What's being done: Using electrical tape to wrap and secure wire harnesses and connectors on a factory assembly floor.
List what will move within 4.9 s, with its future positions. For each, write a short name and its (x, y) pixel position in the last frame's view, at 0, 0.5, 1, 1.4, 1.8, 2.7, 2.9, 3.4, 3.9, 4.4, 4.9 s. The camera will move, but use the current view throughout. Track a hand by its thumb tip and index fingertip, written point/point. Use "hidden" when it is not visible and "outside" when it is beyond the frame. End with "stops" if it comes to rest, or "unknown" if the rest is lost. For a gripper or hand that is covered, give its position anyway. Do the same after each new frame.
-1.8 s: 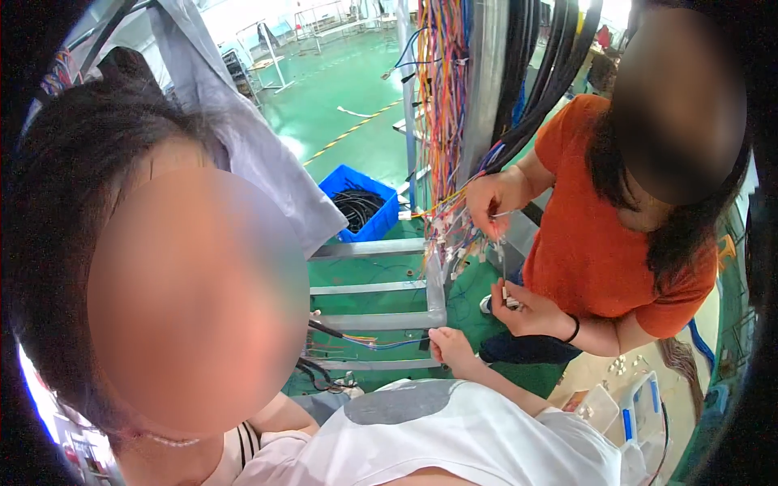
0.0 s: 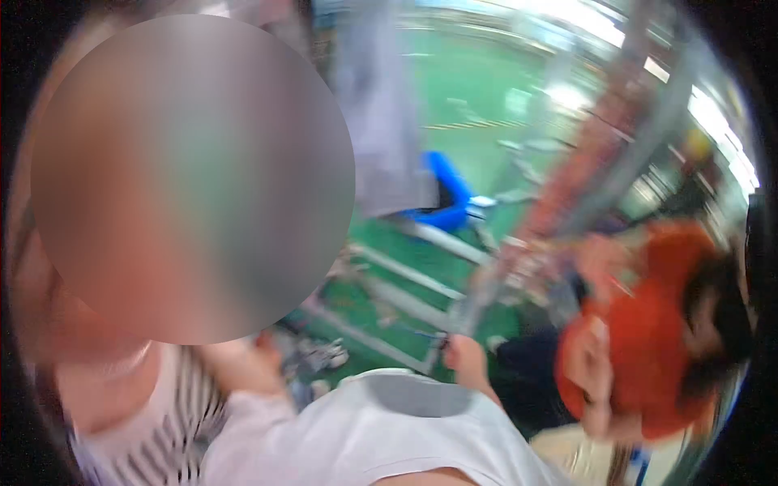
bunch of black-sleeved wire harnesses: hidden (224, 319) (201, 323) (210, 333) (214, 336) (205, 336) (205, 342) (206, 350) (200, 355) (199, 342) (205, 324)
right hand: (447, 347)/(449, 351) (462, 326)/(464, 341) (466, 330)/(468, 345) (464, 330)/(466, 344) (462, 329)/(464, 343) (458, 326)/(460, 341) (455, 328)/(458, 342) (457, 325)/(459, 340) (458, 325)/(461, 340) (456, 324)/(458, 338) (454, 319)/(457, 335)

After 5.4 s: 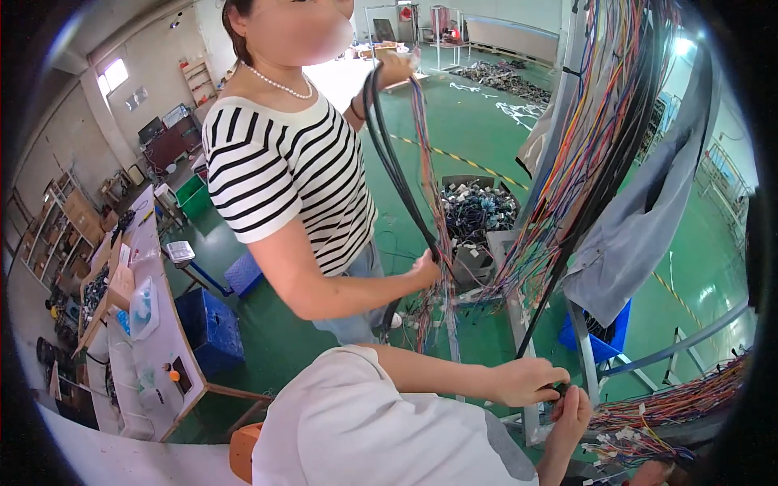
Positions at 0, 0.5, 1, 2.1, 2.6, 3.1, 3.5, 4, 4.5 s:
black electrical tape roll: (558, 391) (559, 389) (567, 378) (568, 432) (569, 431) (574, 427) (582, 429) (573, 426) (568, 426)
black wire harness with white connector on blue-wire branch: (520, 352) (501, 357) (514, 361) (543, 376) (544, 375) (540, 376) (535, 375) (550, 406) (561, 407)
left hand: (555, 392)/(559, 383) (554, 394)/(557, 386) (553, 403)/(570, 366) (570, 427)/(576, 419) (581, 424)/(584, 417) (579, 422)/(582, 414) (572, 423)/(572, 415) (556, 423)/(561, 413) (562, 425)/(572, 410)
right hand: (576, 386)/(564, 407) (575, 379)/(564, 401) (582, 383)/(573, 403) (592, 424)/(575, 437) (592, 418)/(580, 430) (585, 419)/(576, 427) (601, 423)/(590, 433) (593, 415)/(582, 429) (592, 411)/(578, 423)

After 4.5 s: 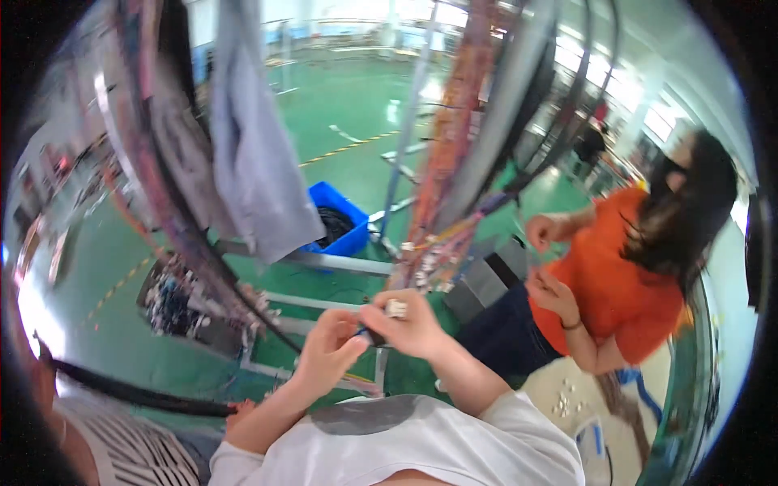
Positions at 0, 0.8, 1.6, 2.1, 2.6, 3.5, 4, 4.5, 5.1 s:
black electrical tape roll: (372, 335) (326, 325) (362, 351) (347, 321) (330, 311) (371, 351) (364, 318) (384, 355) (395, 341)
black wire harness with white connector on blue-wire branch: (346, 338) (343, 339) (331, 344) (341, 343) (343, 333) (368, 342) (366, 340) (370, 336) (402, 316)
left hand: (368, 341)/(359, 324) (322, 324)/(342, 313) (356, 342)/(351, 334) (367, 344)/(354, 312) (326, 313)/(344, 305) (391, 349)/(381, 315) (354, 309)/(378, 313) (371, 336)/(368, 334) (400, 320)/(391, 317)
right hand: (366, 309)/(374, 325) (361, 333)/(373, 342) (350, 320)/(361, 337) (356, 320)/(364, 331) (368, 324)/(372, 336) (380, 326)/(388, 337) (380, 335)/(390, 341) (383, 315)/(385, 332) (407, 313)/(408, 326)

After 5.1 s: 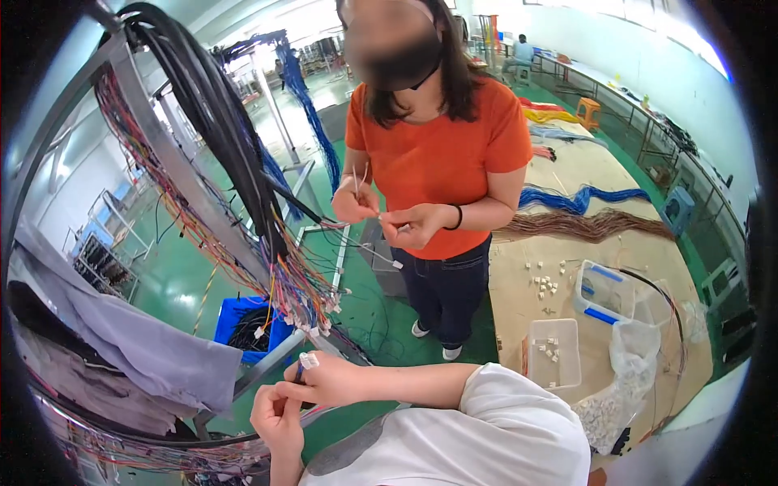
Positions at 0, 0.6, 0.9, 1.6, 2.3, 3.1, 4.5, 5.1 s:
black electrical tape roll: (305, 411) (308, 394) (332, 379) (314, 362) (280, 407) hidden (310, 418) (313, 389)
black wire harness with white connector on blue-wire branch: (292, 391) (298, 403) (322, 397) (309, 385) (296, 419) (293, 401) (300, 419) (307, 413)
left hand: (297, 392)/(290, 396) (309, 405)/(301, 402) (333, 405)/(321, 402) (303, 400)/(306, 400) (275, 398)/(295, 394) (299, 394)/(291, 394) (301, 417)/(304, 413) (324, 405)/(310, 369)
right hand: (284, 391)/(303, 393) (294, 385)/(317, 384) (312, 371)/(332, 375) (298, 332)/(312, 336) (290, 406)/(301, 401) (281, 382)/(297, 388) (289, 394)/(306, 402) (297, 395)/(312, 392)

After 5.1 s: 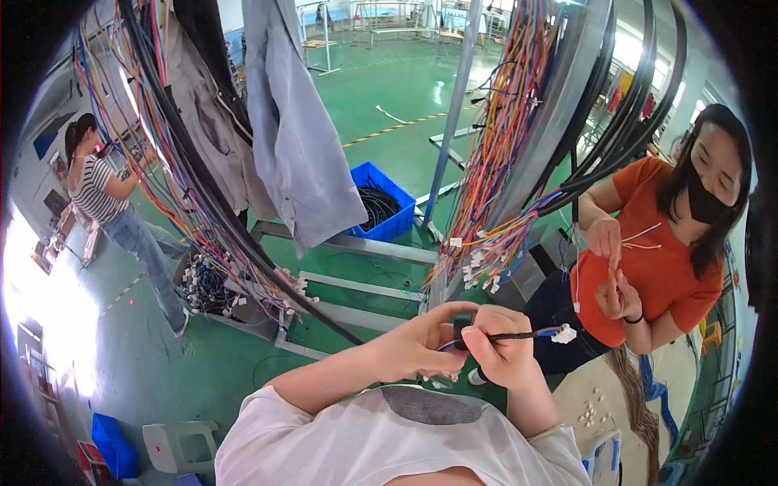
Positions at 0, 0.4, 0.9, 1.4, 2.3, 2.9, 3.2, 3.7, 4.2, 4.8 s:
black electrical tape roll: (463, 332) (441, 298) (468, 349) (477, 323) (477, 335) (469, 307) (454, 322) (465, 350) (463, 309) (478, 358)
black wire harness with white connector on blue-wire branch: (444, 347) (455, 324) (467, 334) (464, 336) (484, 319) (469, 329) (479, 328) (469, 328) (468, 327) (478, 339)
left hand: (464, 355)/(474, 314) (440, 294)/(463, 287) (469, 343)/(466, 338) (481, 341)/(490, 313) (479, 330)/(478, 322) (469, 319)/(484, 308) (454, 335)/(471, 298) (465, 342)/(461, 331) (469, 341)/(474, 290) (452, 375)/(464, 342)
right hand: (467, 331)/(479, 340) (497, 309)/(493, 339) (483, 320)/(486, 344) (490, 318)/(494, 337) (495, 310)/(495, 330) (478, 323)/(488, 330) (493, 320)/(497, 337) (469, 330)/(479, 336) (470, 334)/(470, 335) (490, 329)/(482, 348)

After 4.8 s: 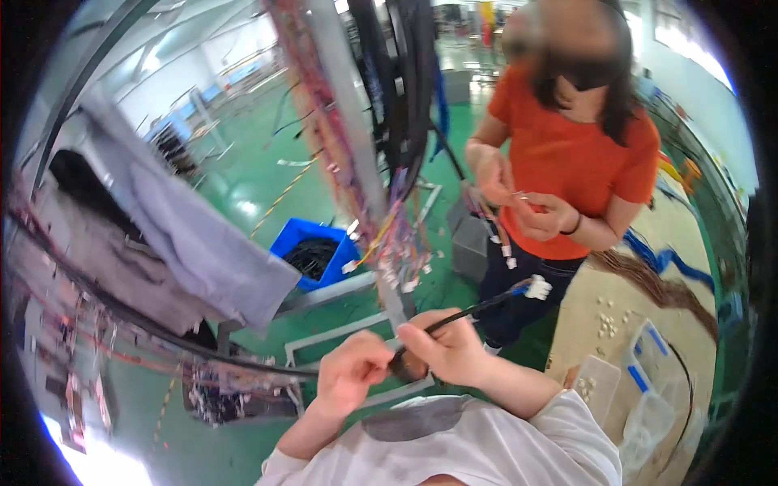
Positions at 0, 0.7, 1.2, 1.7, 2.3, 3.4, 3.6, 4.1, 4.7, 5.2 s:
black electrical tape roll: (410, 364) (392, 340) (370, 367) (362, 351) (354, 336) (387, 353) (387, 349) (405, 364) (374, 322) (369, 368)
black wire harness with white connector on blue-wire branch: (399, 347) (388, 349) (389, 335) (387, 325) (393, 342) (379, 319) (378, 323) (394, 345) (382, 334) (393, 343)
left hand: (393, 390)/(387, 357) (405, 359)/(401, 309) (361, 383)/(357, 322) (386, 339)/(377, 335) (373, 357)/(371, 323) (370, 344)/(372, 345) (373, 340)/(369, 342) (396, 354)/(389, 346) (391, 338)/(394, 317) (385, 375)/(370, 344)
right hand: (404, 334)/(410, 353) (390, 344)/(406, 347) (410, 300)/(423, 330) (385, 327)/(400, 337) (414, 321)/(417, 342) (687, 339)/(706, 349) (664, 298)/(668, 289) (404, 353)/(402, 348) (387, 352)/(389, 346) (395, 336)/(402, 340)

